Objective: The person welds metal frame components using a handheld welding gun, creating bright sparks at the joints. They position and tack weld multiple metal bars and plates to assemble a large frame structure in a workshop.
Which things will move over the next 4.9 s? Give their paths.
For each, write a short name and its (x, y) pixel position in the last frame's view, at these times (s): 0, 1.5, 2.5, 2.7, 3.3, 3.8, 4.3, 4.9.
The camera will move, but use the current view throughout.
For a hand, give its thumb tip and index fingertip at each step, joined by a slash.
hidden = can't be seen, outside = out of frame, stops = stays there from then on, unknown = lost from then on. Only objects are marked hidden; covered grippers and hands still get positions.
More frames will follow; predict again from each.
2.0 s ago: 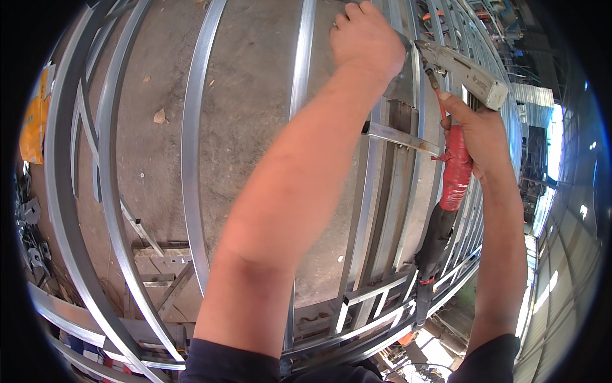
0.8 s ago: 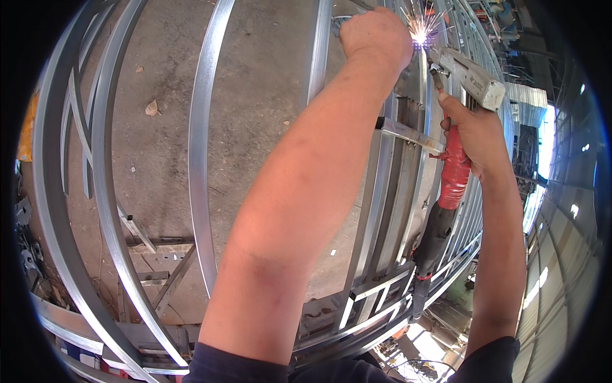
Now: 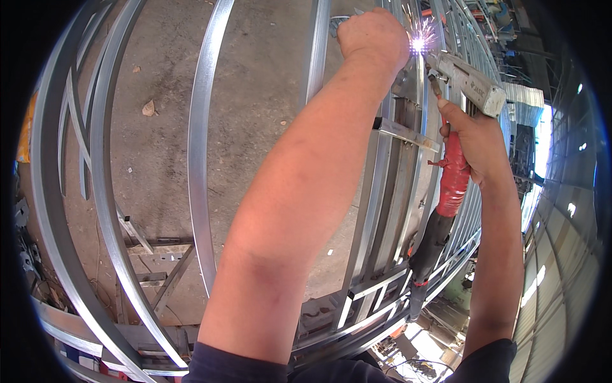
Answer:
welding gun with red-taped handle: (465, 103) (473, 180) (465, 183) (462, 183) (465, 181) (466, 183) (468, 185) (519, 233)
left hand: (387, 37)/(376, 29) (413, 61)/(415, 38) (433, 64)/(436, 47) (437, 68)/(438, 52) (417, 64)/(416, 50) (401, 49)/(401, 34) (389, 17)/(385, 5) outside
right hand: (440, 102)/(443, 105) (448, 187)/(451, 187) (440, 191)/(446, 182) (435, 187)/(442, 185) (437, 186)/(444, 184) (438, 196)/(447, 186) (442, 194)/(449, 194) (499, 247)/(513, 217)

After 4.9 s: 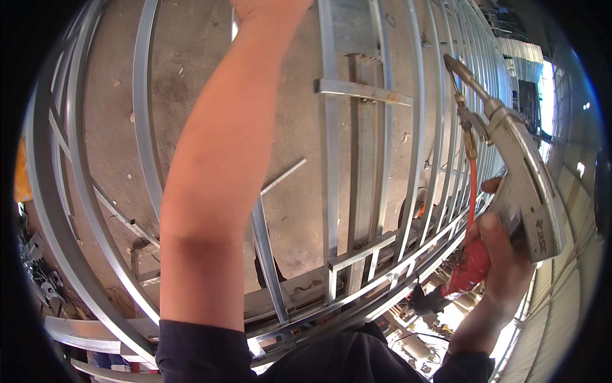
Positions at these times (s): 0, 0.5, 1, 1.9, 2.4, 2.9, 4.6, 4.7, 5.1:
welding gun with red-taped handle: (512, 196) (472, 292) (428, 319) (364, 362) (344, 371) (334, 373) outside outside hidden
left hand: outside (277, 11)/(252, 39) (316, 323)/(312, 315) (374, 352)/(376, 338) (366, 371)/(361, 357) (357, 372)/(355, 362) outside outside outside
right hand: (486, 214)/(504, 177) (452, 307)/(464, 292) (414, 329)/(433, 311) (372, 369)/(378, 362) (359, 372)/(359, 359) (350, 373)/(349, 368) outside outside outside

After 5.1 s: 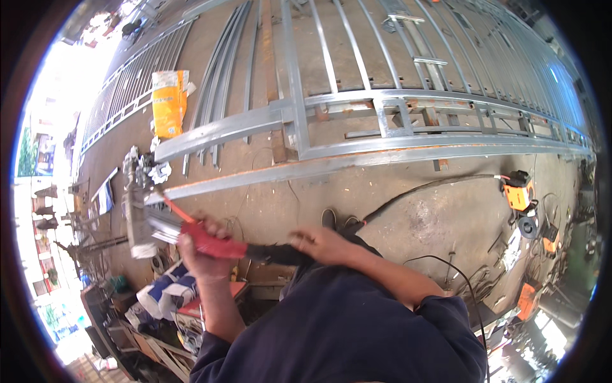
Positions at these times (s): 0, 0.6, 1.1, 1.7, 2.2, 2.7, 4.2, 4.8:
welding gun with red-taped handle: (161, 230) (367, 161) (320, 125) (310, 131) (311, 130) (308, 129) (311, 137) (308, 137)
left hand: (185, 236)/(203, 212) (353, 221)/(358, 179) (283, 123)/(281, 104) (284, 122)/(285, 108) stops
right hand: (295, 244)/(291, 233) (344, 177)/(344, 161) (308, 129)/(314, 135) (295, 134)/(306, 139) (294, 134)/(310, 139) (294, 131)/(304, 141) (292, 140)/(313, 140) (293, 138)/(301, 154)

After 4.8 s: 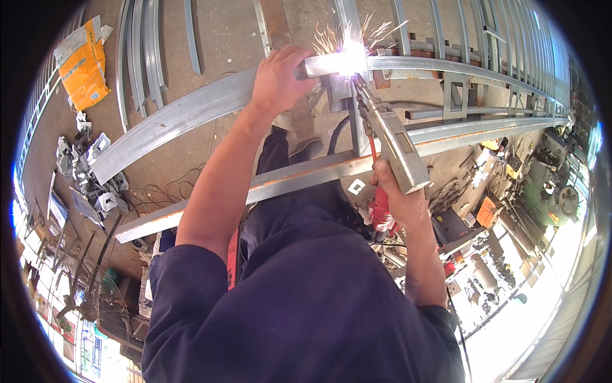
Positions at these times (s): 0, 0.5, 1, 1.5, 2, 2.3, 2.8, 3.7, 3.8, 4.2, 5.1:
welding gun with red-taped handle: (396, 154) (399, 159) (481, 197) (569, 88) (374, 5) (359, 3) outside (347, 3) (350, 4) (356, 3) (364, 3)
left hand: (311, 78)/(309, 54) (310, 78)/(309, 53) (313, 106)/(311, 70) (429, 253)/(430, 238) (515, 292)/(517, 283) (531, 301)/(531, 289) (544, 298)/(547, 284) (539, 328)/(551, 303) (539, 327)/(551, 302) (537, 331)/(547, 307) (533, 341)/(546, 312)
right hand: (380, 160)/(378, 170) (382, 168)/(379, 169) (472, 217)/(457, 178) unknown

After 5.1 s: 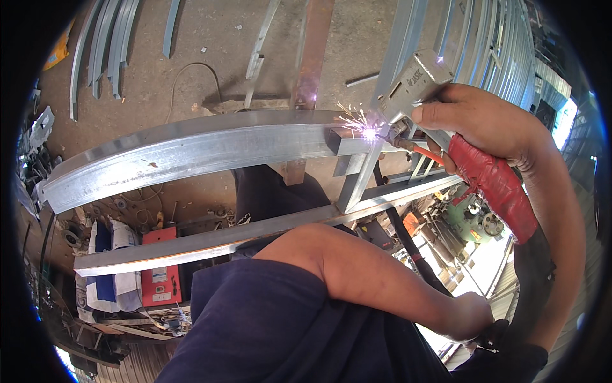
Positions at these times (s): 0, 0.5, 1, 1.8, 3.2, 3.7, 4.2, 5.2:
welding gun with red-taped handle: (422, 110) (425, 113) (499, 100) (437, 241) (373, 255) (370, 254) (382, 245) (387, 240)
left hand: (464, 347)/(470, 332) (460, 346)/(467, 331) (427, 314)/(431, 311) (380, 268)/(388, 232) (345, 271)/(349, 251) (339, 265)/(340, 245) (351, 257)/(353, 238) (357, 252)/(358, 233)
right hand: (414, 116)/(418, 118) (418, 122)/(422, 119) (528, 164)/(503, 146) (423, 259)/(435, 244) (349, 273)/(354, 259) (343, 279)/(348, 265) (358, 272)/(359, 257) (366, 268)/(365, 251)

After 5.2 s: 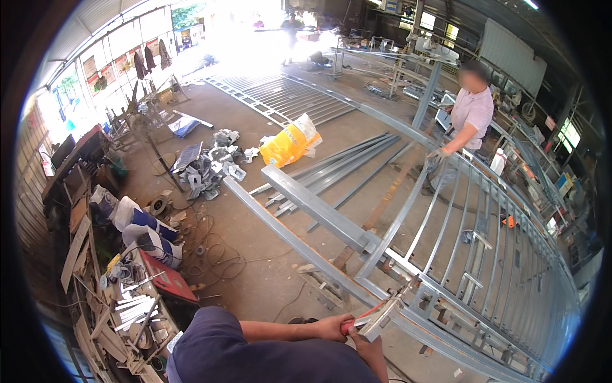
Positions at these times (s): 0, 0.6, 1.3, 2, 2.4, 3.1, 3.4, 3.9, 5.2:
welding gun with red-taped handle: (379, 320) (376, 321) (372, 323) (372, 323) (368, 327) (348, 327) (352, 336) (355, 340) (351, 314)
left hand: (344, 340)/(355, 321) (342, 339)/(352, 321) (338, 341)/(349, 323) (337, 341)/(348, 323) (335, 341)/(345, 326) (325, 347)/(332, 329) (325, 350)/(333, 333) (324, 345)/(332, 332) (325, 332)/(334, 317)
right hand: (350, 328)/(355, 325) (346, 328)/(352, 325) (342, 330)/(348, 326) (342, 329)/(348, 326) (339, 331)/(347, 325) (325, 332)/(331, 328) (328, 336)/(332, 333) (324, 334)/(332, 330) (329, 319)/(339, 316)

